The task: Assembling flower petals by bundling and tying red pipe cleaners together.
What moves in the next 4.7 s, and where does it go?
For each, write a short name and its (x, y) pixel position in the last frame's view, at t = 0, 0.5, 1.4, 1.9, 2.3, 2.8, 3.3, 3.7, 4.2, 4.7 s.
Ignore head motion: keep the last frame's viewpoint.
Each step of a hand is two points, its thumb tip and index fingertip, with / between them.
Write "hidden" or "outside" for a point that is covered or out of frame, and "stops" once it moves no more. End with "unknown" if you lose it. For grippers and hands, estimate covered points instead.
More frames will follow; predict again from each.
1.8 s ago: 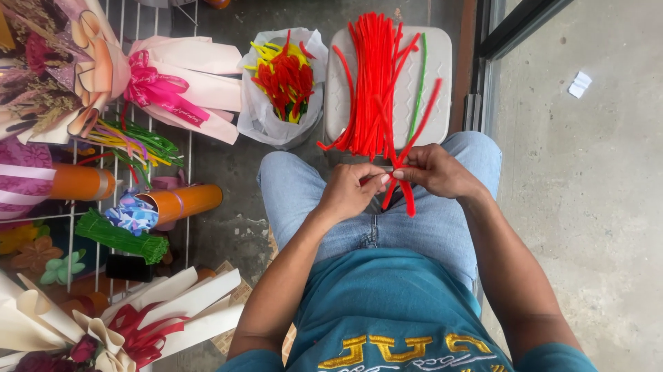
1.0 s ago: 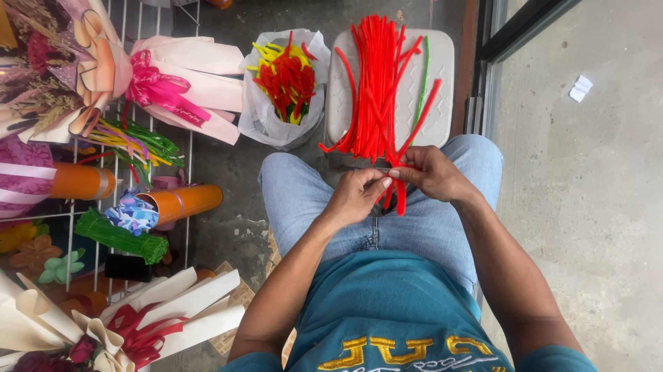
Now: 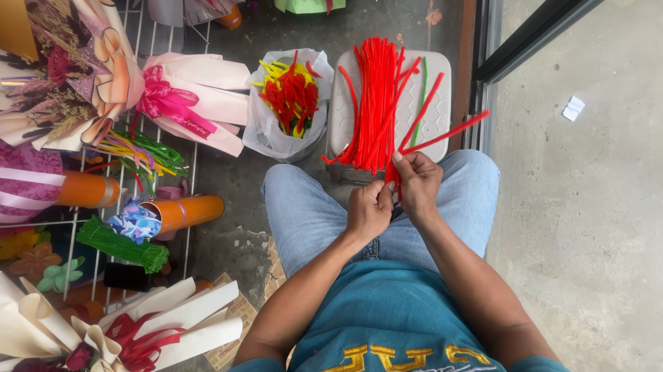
red pipe cleaner petal bundle: (394, 167) (378, 172) (372, 160) (375, 158) (378, 162) (382, 168) (387, 168) (392, 164) (399, 171) (397, 161)
left hand: (391, 183)/(391, 203) (382, 172)/(378, 167) (371, 153)/(369, 153) (372, 153)/(373, 156) (376, 156)/(375, 157) (384, 153)/(385, 156) (397, 173)/(399, 169) (391, 164)/(393, 165) (397, 165)/(404, 173) (399, 165)/(403, 162)
right hand: (395, 152)/(394, 164) (382, 178)/(380, 168) (382, 171)/(384, 170) (380, 181)/(381, 173) (388, 170)/(384, 179) (381, 180)/(375, 194) (387, 159)/(386, 162) (395, 151)/(391, 160) (402, 162)/(399, 166) (405, 150)/(401, 163)

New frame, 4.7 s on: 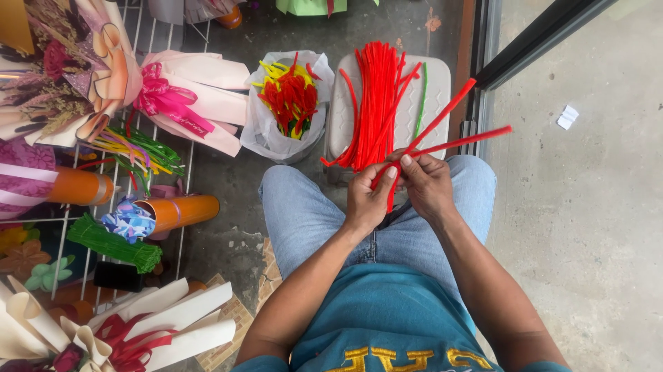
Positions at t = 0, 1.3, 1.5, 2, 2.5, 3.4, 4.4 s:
red pipe cleaner petal bundle: (397, 165) (393, 177) (392, 179) (377, 177) (380, 167) stops
left hand: (399, 169)/(402, 166) (391, 182)/(395, 182) (392, 185)/(395, 186) (386, 175)/(392, 177) (382, 162)/(382, 157) (384, 160)/(383, 153) (377, 153)/(380, 157)
right hand: (405, 154)/(401, 167) (409, 179)/(404, 174) (405, 182)/(396, 173) (389, 178)/(377, 161) (421, 161)/(413, 148) (384, 183)/(385, 178) (385, 177)/(382, 195)

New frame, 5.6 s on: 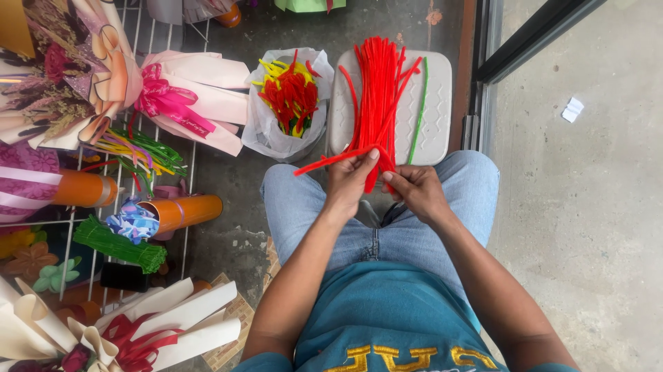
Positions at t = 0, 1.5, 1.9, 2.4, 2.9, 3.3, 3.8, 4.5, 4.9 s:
left hand: (381, 146)/(380, 150) (379, 154)/(377, 157) (377, 155)/(375, 152) (381, 157)/(380, 160) (376, 153)/(376, 154) (377, 154)/(376, 161) stops
right hand: (384, 173)/(383, 180) (387, 177)/(387, 187) (381, 176)/(375, 188) (387, 181)/(387, 193) (378, 173)/(374, 184) (382, 178)/(381, 186) (381, 178)/(381, 191) (376, 173)/(371, 185) (374, 179)/(373, 186)

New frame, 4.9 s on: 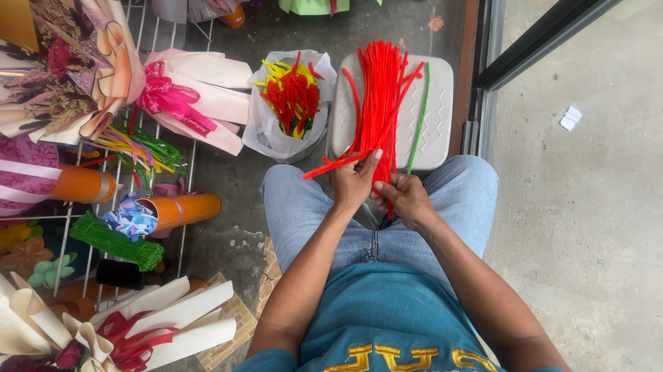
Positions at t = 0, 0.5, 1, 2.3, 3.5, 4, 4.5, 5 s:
left hand: (383, 153)/(379, 166) (384, 160)/(379, 161) (384, 152)/(381, 157) (390, 177)/(383, 186) (384, 176)/(382, 167) (389, 176)/(387, 171) (397, 156)/(389, 182) (381, 151)/(368, 182)
right hand: (374, 182)/(373, 189) (374, 180)/(371, 193) (374, 182)/(372, 199) (389, 177)/(382, 193) (388, 177)/(385, 191) (380, 174)/(373, 196) (377, 185)/(371, 203) (375, 198)/(372, 215)

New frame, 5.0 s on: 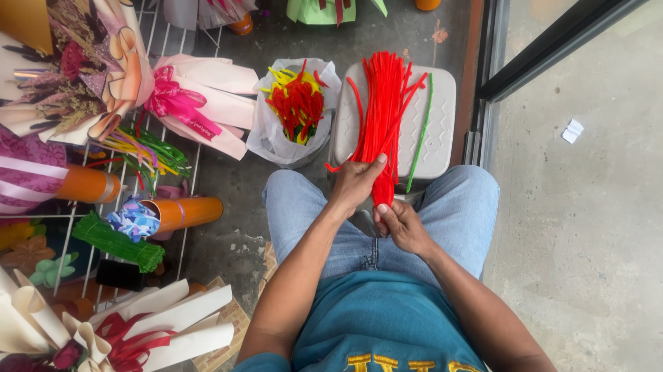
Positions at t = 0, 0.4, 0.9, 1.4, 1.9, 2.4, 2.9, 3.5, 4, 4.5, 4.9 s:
red pipe cleaner petal bundle: (383, 188) (392, 174) (394, 183) (397, 186) (400, 193) (395, 193) (397, 193) (397, 194) (390, 185) (390, 182) (385, 180)
left hand: (385, 159)/(371, 189) (391, 184)/(386, 187) (386, 195)/(381, 201) (398, 180)/(399, 185) (394, 193)/(393, 195) (400, 208)/(387, 213) (395, 207)/(389, 214) (392, 197)/(390, 203) (390, 197)/(380, 211) (384, 167)/(385, 172) (379, 165)/(377, 168)
right hand: (377, 205)/(374, 222) (379, 197)/(378, 211) (399, 175)/(396, 171) (400, 175)/(399, 175) (402, 187)/(403, 186) (402, 190)/(402, 186) (399, 198)/(400, 192) (394, 194)/(397, 189) (394, 191)/(392, 183) (384, 199)/(392, 179) (392, 188)/(391, 184)

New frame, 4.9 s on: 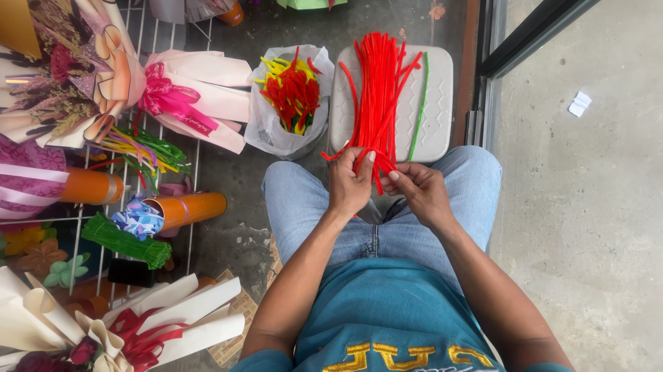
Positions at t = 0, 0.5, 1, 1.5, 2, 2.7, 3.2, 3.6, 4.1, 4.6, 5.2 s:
left hand: (372, 152)/(372, 155) (375, 155)/(374, 157) (373, 152)/(373, 153) (370, 151)/(371, 154) (377, 151)/(378, 155) (371, 166)/(375, 166) (379, 169)/(378, 171) (383, 164)/(381, 163) (383, 159)/(384, 164) (390, 156)/(388, 163) (391, 156)/(381, 170)
right hand: (388, 174)/(387, 170) (376, 181)/(374, 180) (387, 172)/(383, 171) (378, 176)/(378, 176) (368, 179)/(363, 185) (382, 172)/(381, 185) (383, 172)/(382, 183) (380, 169)/(375, 180) (382, 172)/(372, 184) (378, 176)/(372, 192) (380, 191)/(376, 207)

